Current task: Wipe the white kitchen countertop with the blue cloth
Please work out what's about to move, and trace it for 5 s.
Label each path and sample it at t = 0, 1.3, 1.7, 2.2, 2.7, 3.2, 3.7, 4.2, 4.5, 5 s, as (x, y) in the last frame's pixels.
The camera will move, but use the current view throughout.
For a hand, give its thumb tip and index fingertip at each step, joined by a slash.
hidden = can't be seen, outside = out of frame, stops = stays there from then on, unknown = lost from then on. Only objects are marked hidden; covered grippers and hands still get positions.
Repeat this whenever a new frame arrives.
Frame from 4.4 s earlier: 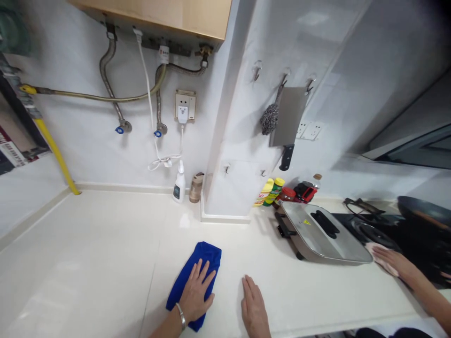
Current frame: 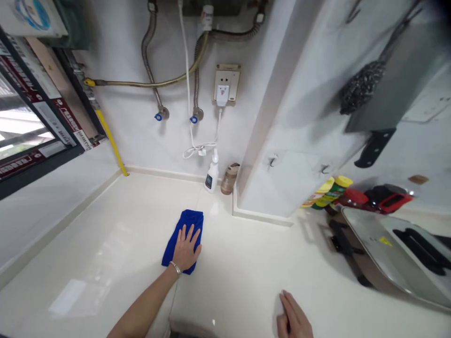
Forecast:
blue cloth: (184, 240) (224, 294) (163, 283) (165, 287) (165, 284) (165, 284) (165, 284) (164, 282) (166, 280) (167, 278)
left hand: (198, 245)/(200, 230) (234, 320)/(246, 297) (178, 292)/(186, 270) (162, 254)/(167, 247) (164, 240)/(165, 242) (165, 239)/(165, 241) (166, 244)/(170, 238) (170, 261)/(173, 248) (165, 264)/(157, 260) (169, 257)/(168, 257)

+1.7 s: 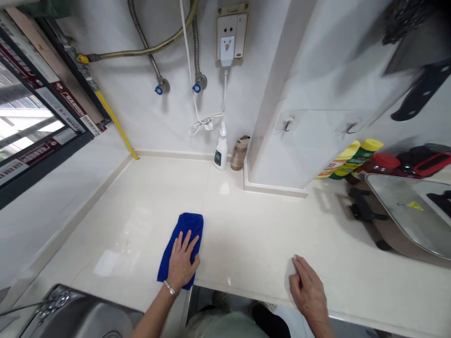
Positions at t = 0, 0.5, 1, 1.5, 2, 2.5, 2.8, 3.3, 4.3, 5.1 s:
blue cloth: (181, 248) (183, 251) (182, 249) (182, 249) (182, 249) (182, 247) (183, 246) (184, 244) (197, 194) (216, 220)
left hand: (195, 255)/(200, 237) (177, 225)/(181, 219) (177, 213)/(179, 215) (178, 212)/(179, 215) (180, 216)/(183, 211) (185, 230)/(187, 220) (181, 233)/(173, 230) (184, 227)/(183, 227) (195, 195)/(198, 197) (231, 232)/(231, 216)

